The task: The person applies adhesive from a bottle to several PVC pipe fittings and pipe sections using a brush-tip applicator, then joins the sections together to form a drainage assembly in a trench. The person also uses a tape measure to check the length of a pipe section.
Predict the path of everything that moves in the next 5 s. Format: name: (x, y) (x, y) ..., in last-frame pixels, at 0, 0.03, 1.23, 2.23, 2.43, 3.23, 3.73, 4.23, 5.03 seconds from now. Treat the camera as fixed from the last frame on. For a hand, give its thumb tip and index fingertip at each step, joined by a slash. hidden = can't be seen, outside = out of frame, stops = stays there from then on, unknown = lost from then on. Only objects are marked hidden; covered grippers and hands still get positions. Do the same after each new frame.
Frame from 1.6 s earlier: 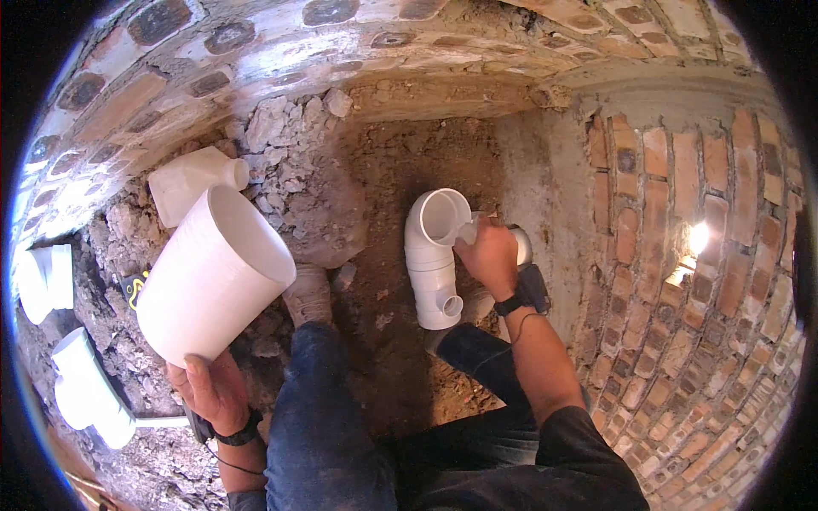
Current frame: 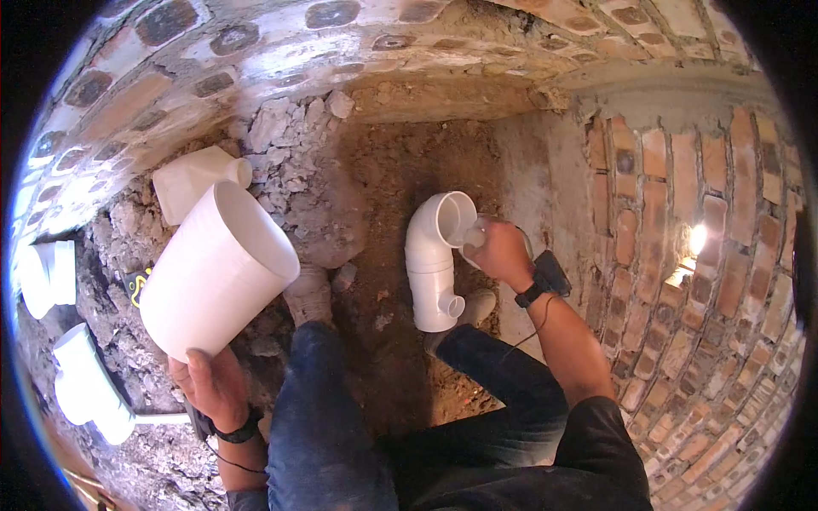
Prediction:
short straight white PVC pipe: (219, 272) (218, 274) (177, 317) (469, 214) (468, 214) (457, 215) (456, 218) (447, 215) (424, 223)
white PVC elbow and tee assembly: (432, 263) (432, 263) (432, 263) (560, 307) (560, 306) (542, 300) (496, 288) (493, 285) (479, 289)
adhesive cap with brush applicator: (472, 236) (472, 234) (255, 172) stops
left hand: (185, 357)/(178, 314) (184, 358)/(179, 314) (166, 404)/(154, 358) (463, 248)/(464, 244) (459, 248)/(461, 242) (441, 249)/(449, 244) (437, 252)/(447, 245) (431, 259)/(433, 251) (425, 262)/(425, 253)
right hand: (472, 243)/(478, 222) (471, 244)/(476, 223) (261, 187)/(268, 144) (539, 360)/(549, 339) (542, 365)/(553, 343) (513, 355)/(522, 340) (510, 301)/(510, 296) (478, 202)/(472, 213) (449, 209)/(450, 225)

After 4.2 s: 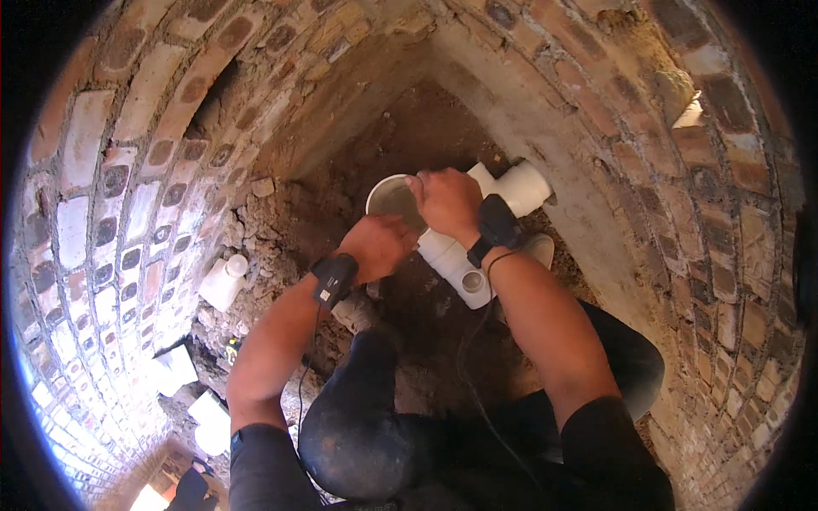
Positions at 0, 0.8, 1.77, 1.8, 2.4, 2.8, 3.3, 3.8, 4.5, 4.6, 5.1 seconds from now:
short straight white PVC pipe: (394, 204) (387, 220) (372, 190) (368, 184) (342, 63) (634, 48) (728, 76) (315, 266) (338, 356) (329, 150) (416, 175)
white PVC elbow and tee assembly: (444, 253) (442, 266) (431, 279) (429, 281) (384, 374) (443, 364) (555, 288) (517, 376) (533, 431) (496, 348) (435, 252)
left hand: (405, 248)/(406, 239) (412, 251)/(408, 242) (385, 171)/(373, 151) (379, 165)/(369, 139) (294, 426)/(282, 320) (408, 435)/(349, 290) (620, 292)/(571, 181) (444, 393)/(416, 284) (437, 474)/(369, 414) (390, 397)/(353, 330) (307, 428)/(308, 420)
right hand: (408, 177)/(424, 184) (395, 197)/(414, 206) (510, 286)/(499, 278) (516, 288)/(503, 278) (545, 390)/(506, 390) (564, 411)/(546, 375) (643, 358)/(621, 325) (590, 470)/(590, 451) (582, 478)/(602, 436) (594, 420)/(598, 382) (475, 253)/(477, 249)

